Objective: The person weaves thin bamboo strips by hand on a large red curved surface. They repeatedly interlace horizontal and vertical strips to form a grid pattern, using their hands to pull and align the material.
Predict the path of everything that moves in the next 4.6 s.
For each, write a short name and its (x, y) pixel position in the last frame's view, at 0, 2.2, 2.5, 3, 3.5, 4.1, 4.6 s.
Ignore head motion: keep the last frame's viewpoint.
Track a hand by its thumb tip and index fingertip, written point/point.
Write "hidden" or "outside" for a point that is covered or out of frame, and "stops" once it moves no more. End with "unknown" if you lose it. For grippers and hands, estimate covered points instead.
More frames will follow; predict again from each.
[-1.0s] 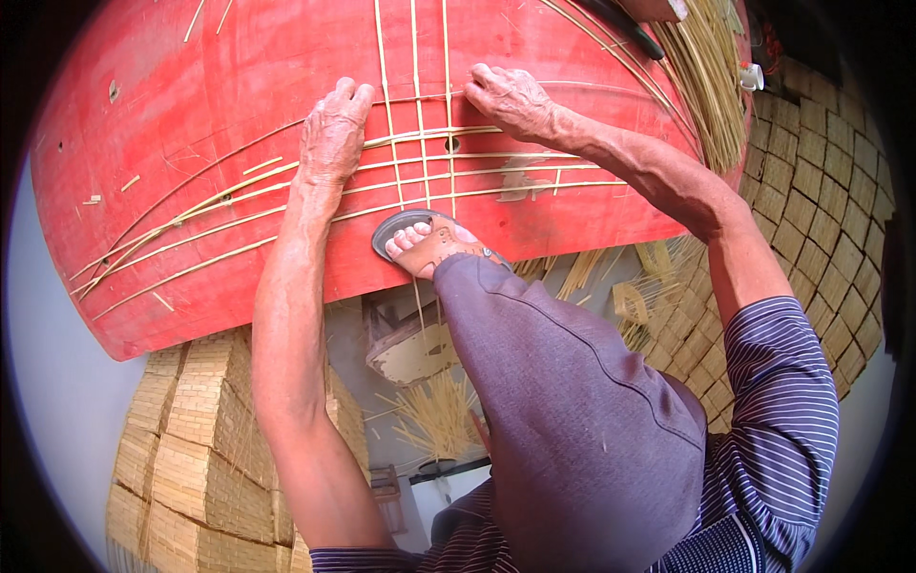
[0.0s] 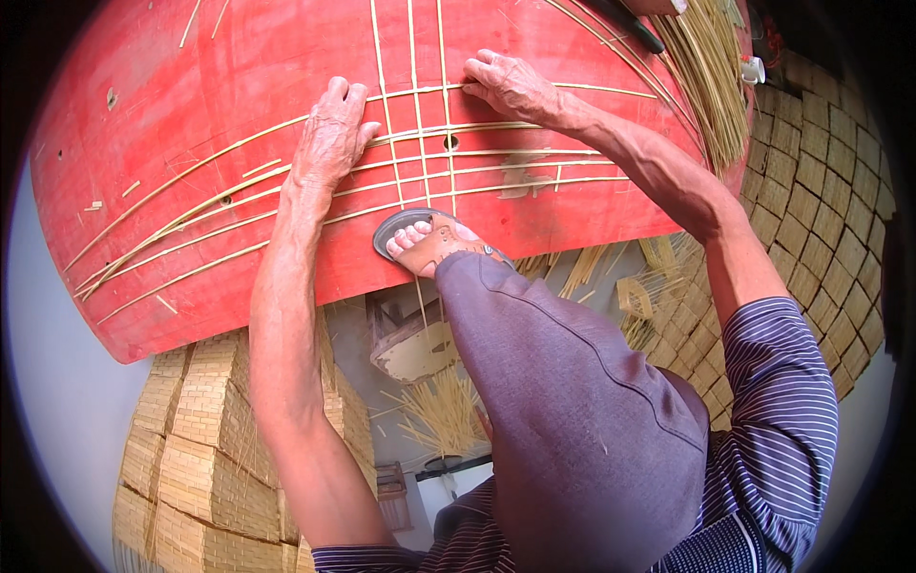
long thin bamboo strip: (372, 139) (370, 118) stops
left hand: (371, 129)/(362, 94) (359, 116)/(355, 112) (352, 117)/(353, 114) (348, 153)/(345, 142) (343, 151)/(339, 149) (308, 168)/(309, 163) (303, 171)/(306, 158)
right hand: (466, 90)/(476, 77) (443, 96)/(471, 74) (443, 96)/(472, 74) (446, 82)/(472, 73) (379, 90)/(417, 81) stops

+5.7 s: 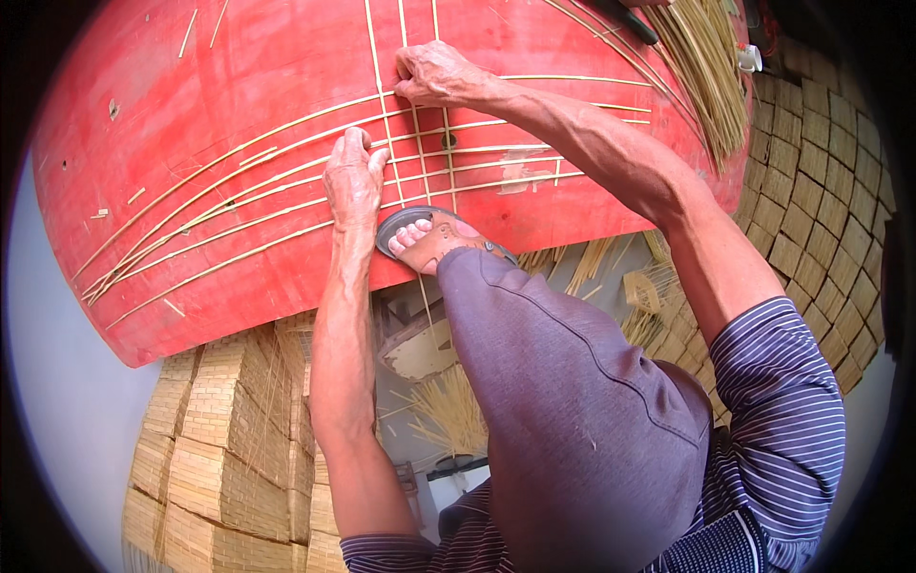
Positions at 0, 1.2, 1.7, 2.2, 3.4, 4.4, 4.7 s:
long thin bamboo strip: (365, 97) (364, 96) (365, 96) (365, 95) hidden (338, 104) (338, 104)
long thin bamboo strip: (368, 119) (368, 119) (368, 119) (368, 119) (369, 119) (342, 128) (342, 128)
long thin bamboo strip: (372, 145) (347, 155) stops
left hand: (385, 150)/(365, 148) (362, 104)/(353, 132) (358, 99)/(349, 134) (357, 100)/(346, 135) (374, 115)/(358, 139) (366, 121)/(362, 140) (363, 124)/(362, 143)
right hand: (401, 84)/(411, 78) (433, 55)/(434, 58) (454, 79)/(460, 68) (455, 78)/(461, 67) unknown

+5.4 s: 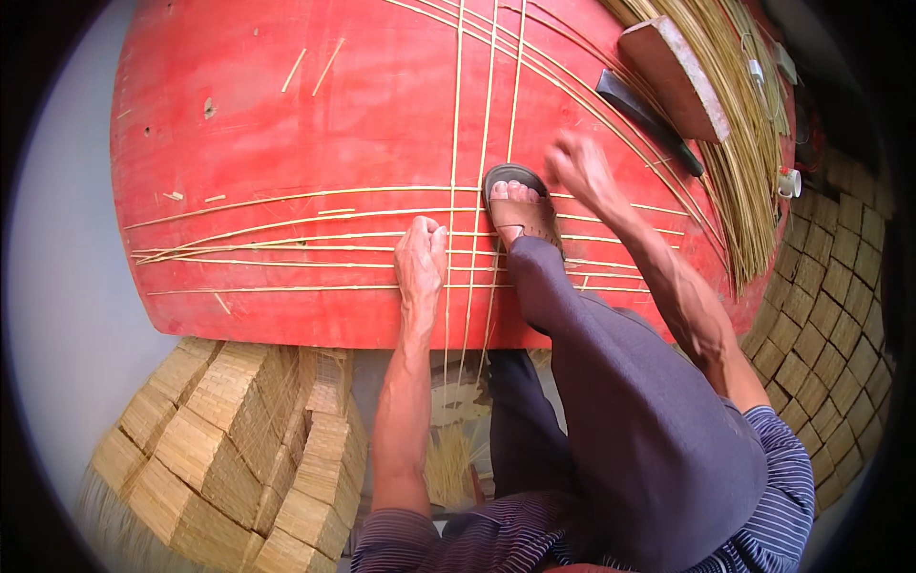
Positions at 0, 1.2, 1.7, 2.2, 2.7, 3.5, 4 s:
left hand: (441, 229)/(434, 234) (436, 185)/(433, 176) (427, 185)/(424, 176) (438, 253)/(432, 254) (446, 240)/(440, 242) (447, 255)/(444, 255) (445, 257)/(440, 257)
right hand: (550, 152)/(555, 158) (482, 73)/(489, 86) (496, 72)/(499, 83) (562, 215)/(566, 219) (567, 211)/(574, 214) (461, 76)/(464, 84) (460, 69)/(467, 82)

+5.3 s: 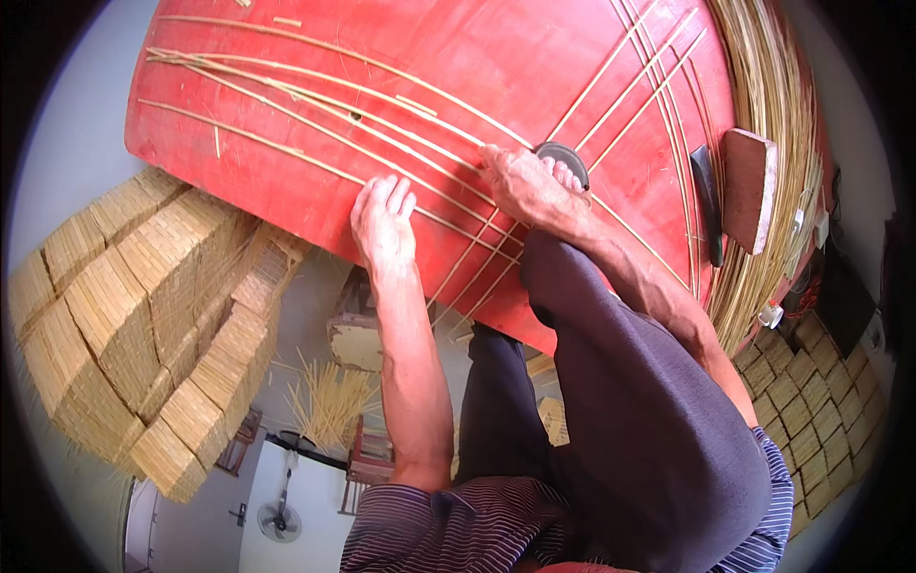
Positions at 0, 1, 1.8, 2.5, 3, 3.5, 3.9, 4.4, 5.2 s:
long thin bamboo strip: (487, 120) (491, 118) (505, 126) (502, 124) (511, 124) (506, 127) (496, 130) (487, 117) (487, 117)
long thin bamboo strip: (458, 159) (461, 166) (483, 167) (482, 165) (490, 163) (485, 168) (473, 171) (460, 161) (460, 161)
long thin bamboo strip: (435, 192) (440, 197) (465, 196) (466, 193) (473, 192) (468, 195) (456, 198) (440, 196) (440, 196)
short thin bamboo strip: hidden hidden hidden (676, 135) (661, 107) (635, 65) (440, 81) (478, 111) (445, 149)
left hand: (377, 178)/(376, 179) (442, 162)/(441, 139) (407, 115)/(401, 77) (391, 122)/(380, 79) (313, 123)/(377, 80) (354, 114)/(377, 82) (328, 136)/(334, 120) (362, 228)/(371, 218) (379, 226)/(373, 214)
right hand: (487, 175)/(486, 164) (495, 152)/(508, 139) (684, 131)/(686, 134) (687, 139)/(686, 134) (730, 101)/(729, 110) (605, 48)/(595, 22) (495, 71)/(504, 72) (521, 63)/(531, 61) (514, 75)/(516, 69)

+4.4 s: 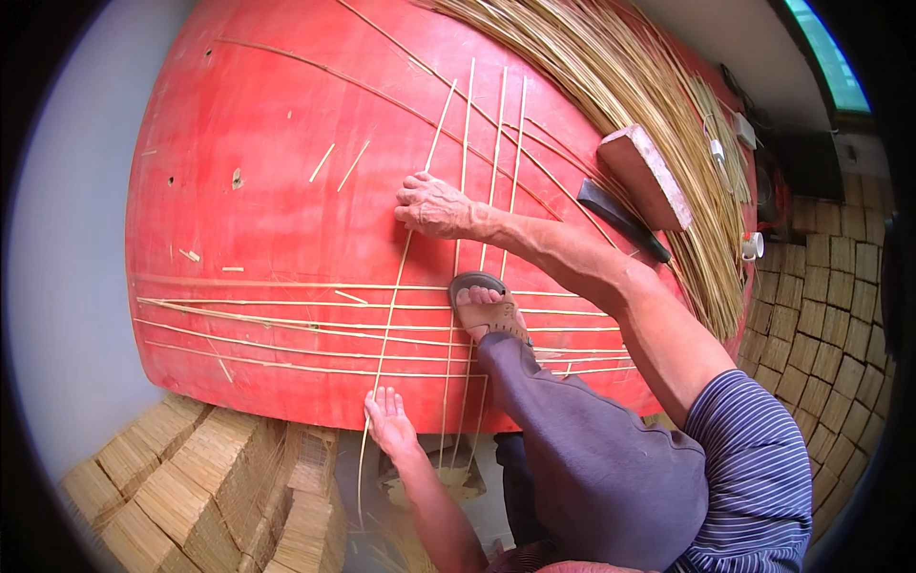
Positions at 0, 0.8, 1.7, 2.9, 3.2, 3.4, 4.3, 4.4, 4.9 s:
short thin bamboo strip: (398, 279) (388, 322) (433, 320) (433, 332) (434, 333) (427, 348) (436, 334) (436, 334) (434, 320)
left hand: (363, 401)/(369, 391) (373, 396)/(365, 390) (433, 388)/(422, 377) (452, 334)/(454, 353) (453, 333)/(456, 353) (425, 352)/(438, 355) (398, 367)/(398, 363) (413, 368)/(408, 365) (438, 369)/(425, 360)
right hand: (406, 225)/(413, 218) (404, 240)/(403, 235) (441, 257)/(437, 250) (440, 315)/(433, 312) (440, 313)/(432, 310) (440, 344)/(439, 336) (457, 361)/(457, 352) (455, 360)/(455, 356) (430, 275)/(432, 270)

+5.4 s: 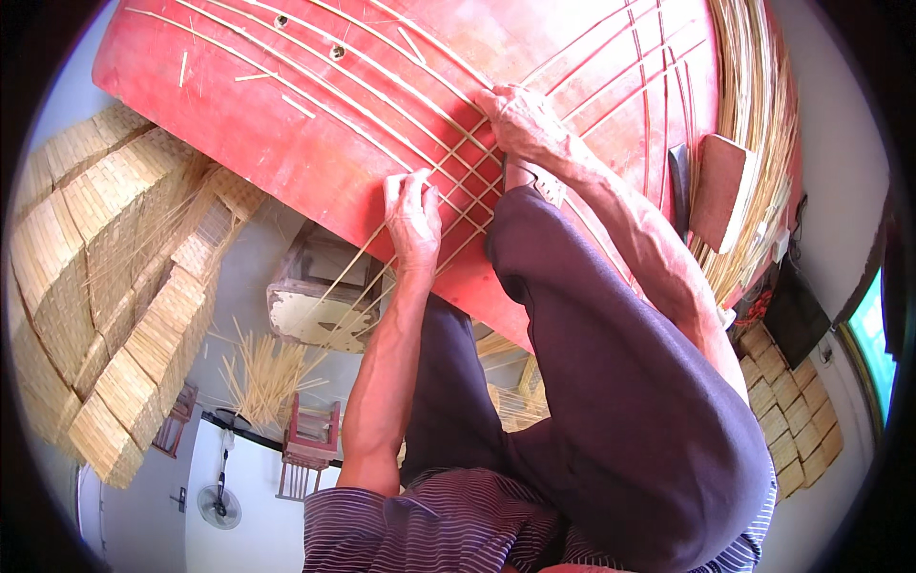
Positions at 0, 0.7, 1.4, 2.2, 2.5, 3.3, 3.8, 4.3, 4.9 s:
long thin bamboo strip: (449, 86) (449, 86) (449, 86) (449, 86) (449, 86) (449, 86) (401, 48) (419, 46) (420, 77)
long thin bamboo strip: (395, 159) (395, 159) (395, 159) (395, 159) (395, 159) (395, 159) (334, 120) (334, 100) (344, 129)
short thin bamboo strip: (467, 136) (471, 135) (460, 143) (467, 137) (487, 130) (461, 139) stops
left hand: (432, 191)/(427, 170) (434, 187)/(429, 168) (432, 187)/(427, 167) (432, 183)/(423, 167) (443, 178)/(435, 161) (393, 140)/(377, 133) (363, 121)/(364, 121) (355, 78)/(361, 77) (307, 83)/(308, 92)
right hand: (492, 117)/(492, 111) (500, 114)/(494, 109) (484, 137)/(478, 128) (573, 214)/(564, 230) (589, 215)/(582, 228) (473, 75)/(481, 65) (445, 84)/(455, 83) (442, 82)/(447, 84) (415, 93)/(425, 92)

